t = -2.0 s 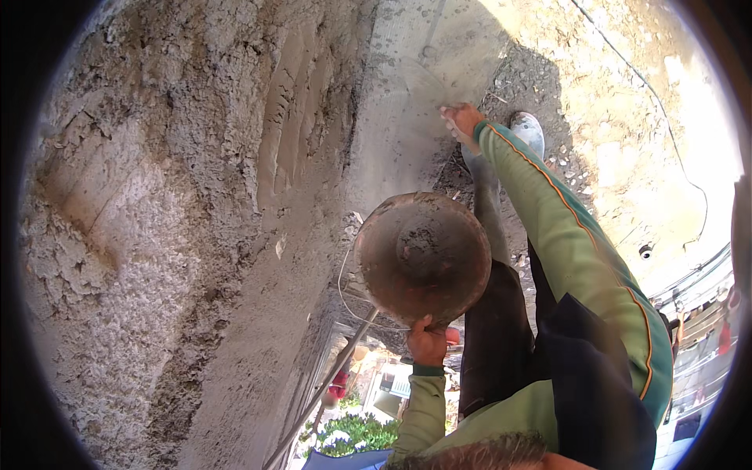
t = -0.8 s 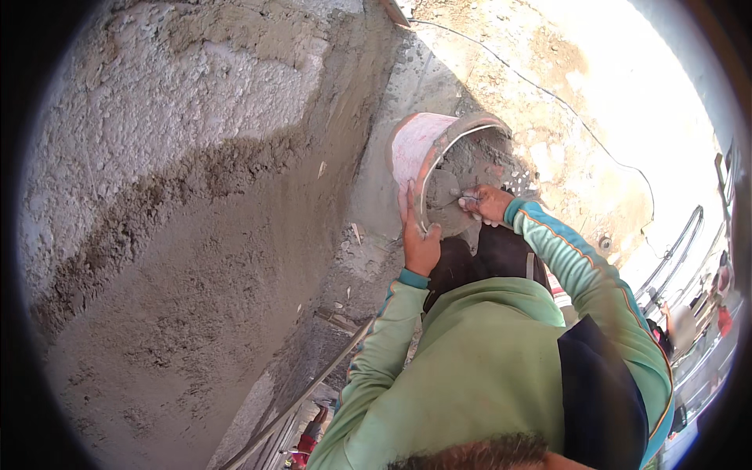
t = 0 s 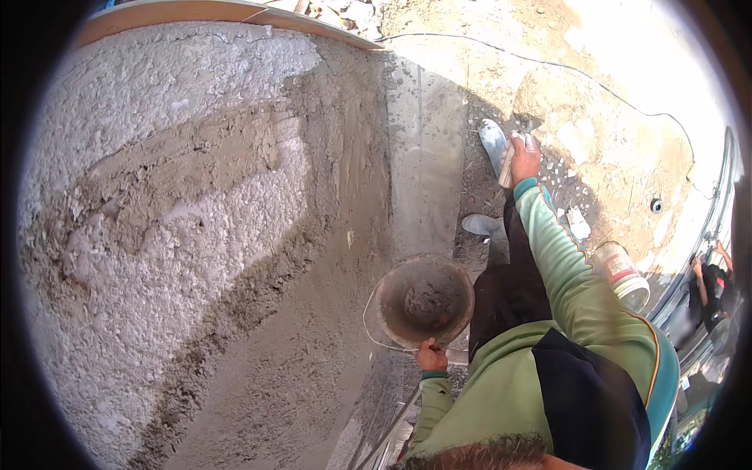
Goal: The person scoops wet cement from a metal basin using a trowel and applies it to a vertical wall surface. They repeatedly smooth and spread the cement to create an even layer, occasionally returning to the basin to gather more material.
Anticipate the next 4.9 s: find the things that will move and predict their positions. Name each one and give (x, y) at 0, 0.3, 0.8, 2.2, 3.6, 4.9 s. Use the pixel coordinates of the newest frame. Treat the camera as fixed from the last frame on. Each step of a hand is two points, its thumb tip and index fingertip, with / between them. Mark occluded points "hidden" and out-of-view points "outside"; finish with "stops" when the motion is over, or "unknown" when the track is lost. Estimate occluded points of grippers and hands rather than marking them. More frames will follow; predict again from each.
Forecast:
pink cement-stained bucket with wire handle: (424, 302) (432, 301) (442, 218) (413, 292) (432, 247) (418, 243)
pointed trowel with wooden handle: (509, 159) (371, 125) (461, 197) (509, 136) (445, 253) (445, 168)
left hand: (431, 338)/(426, 333) (443, 349)/(441, 342) (435, 277)/(413, 253) (418, 332)/(415, 329) (415, 314)/(391, 287) (422, 288)/(416, 285)
right hand: (509, 134)/(506, 136) (363, 143)/(368, 147) (484, 217)/(487, 212) (507, 132)/(505, 136) (458, 260)/(473, 263) (446, 176)/(449, 180)

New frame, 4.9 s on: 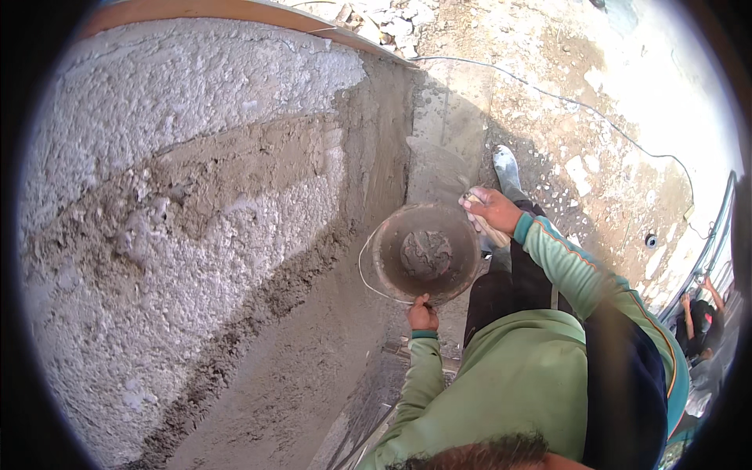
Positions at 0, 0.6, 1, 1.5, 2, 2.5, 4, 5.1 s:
pink cement-stained bucket with wire handle: (425, 254) (417, 257) (392, 295) (401, 289) (412, 276) (396, 293) (397, 301) (566, 133)
pointed trowel with wooden handle: (462, 194) (402, 254) (407, 280) (426, 278) (424, 265) (434, 257) (344, 200) (568, 355)
left hand: (426, 295)/(420, 291) (405, 306)/(390, 286) (382, 332)/(365, 311) (390, 330)/(368, 305) (407, 321)/(377, 303) (390, 341)/(362, 324) (405, 329)/(403, 330) (446, 294)/(444, 289)
right hand: (462, 201)/(463, 204) (437, 282)/(441, 274) (444, 288)/(450, 277) (455, 285)/(455, 270) (449, 282)/(457, 269) (453, 277)/(462, 259) (366, 238)/(366, 211) (551, 360)/(551, 358)

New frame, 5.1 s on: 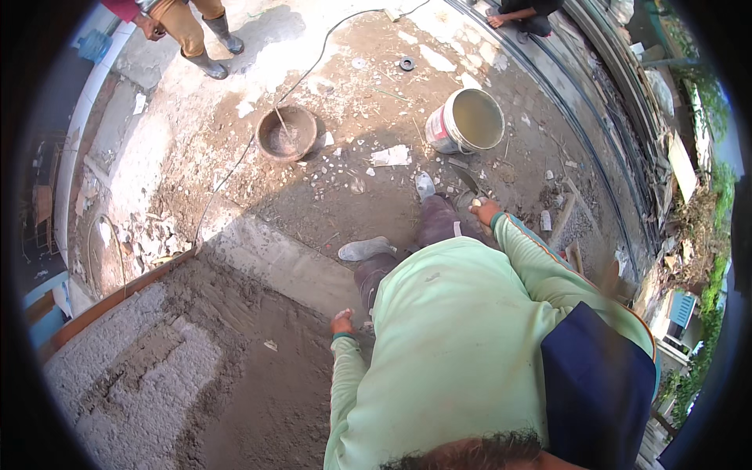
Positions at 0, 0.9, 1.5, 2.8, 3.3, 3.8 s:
pointed trowel with wooden handle: (471, 186) (496, 274) (480, 216) (313, 220) (257, 204) (319, 200)
dark gray-green cement basin: hidden (488, 206) (471, 213) (301, 205) (277, 212) (278, 212)
left hand: (348, 308)/(347, 308) (344, 224)/(333, 216) (416, 368)/(405, 370) (206, 417)/(179, 416) unknown
right hand: (467, 210)/(474, 207) (484, 277)/(489, 278) (482, 219)/(483, 211) (327, 212)/(327, 212) (261, 204)/(261, 199) (326, 203)/(328, 198)

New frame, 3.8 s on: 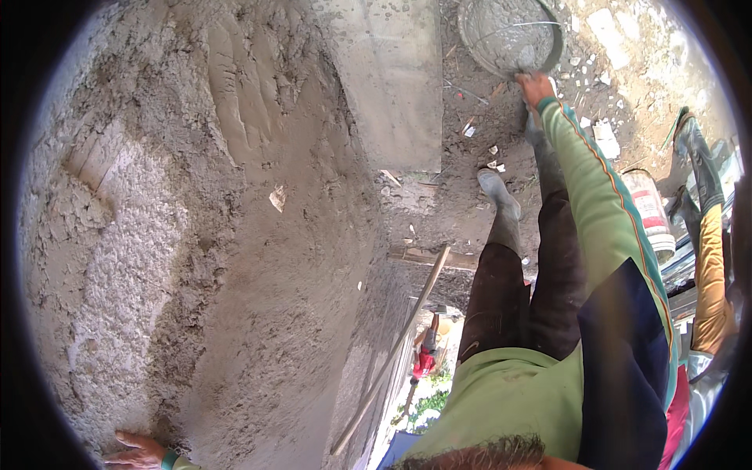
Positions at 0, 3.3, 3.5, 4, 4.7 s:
pointed trowel with wooden handle: (528, 65) (539, 138) (465, 194) (313, 216) (292, 215)
right hand: (531, 83)/(536, 79) (537, 146)/(526, 142) (430, 214)/(446, 192) (310, 246)/(319, 231) (301, 218)/(300, 234)

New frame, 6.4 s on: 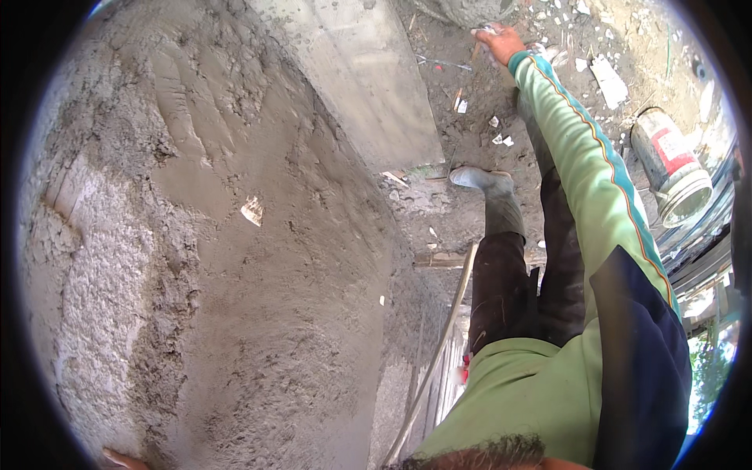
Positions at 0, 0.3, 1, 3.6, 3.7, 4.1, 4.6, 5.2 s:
pointed trowel with wooden handle: (483, 28) (504, 68) (225, 277) (483, 48) (499, 56) (209, 238) (210, 217) (223, 247)
right hand: (472, 32)/(480, 36) (501, 67)/(492, 73) (252, 312)/(252, 282) (481, 31)/(475, 39) (502, 55)/(484, 52) (245, 294)/(247, 269) (223, 220)/(230, 235) (231, 238)/(242, 258)

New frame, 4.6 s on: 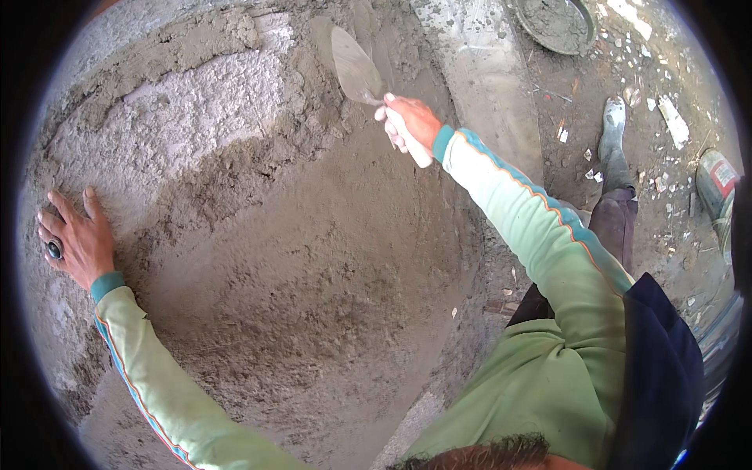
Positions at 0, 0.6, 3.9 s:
pointed trowel with wooden handle: (374, 94) (367, 128) (374, 183)
right hand: (385, 99)/(378, 120) (380, 120)/(376, 148) (395, 204)/(389, 208)

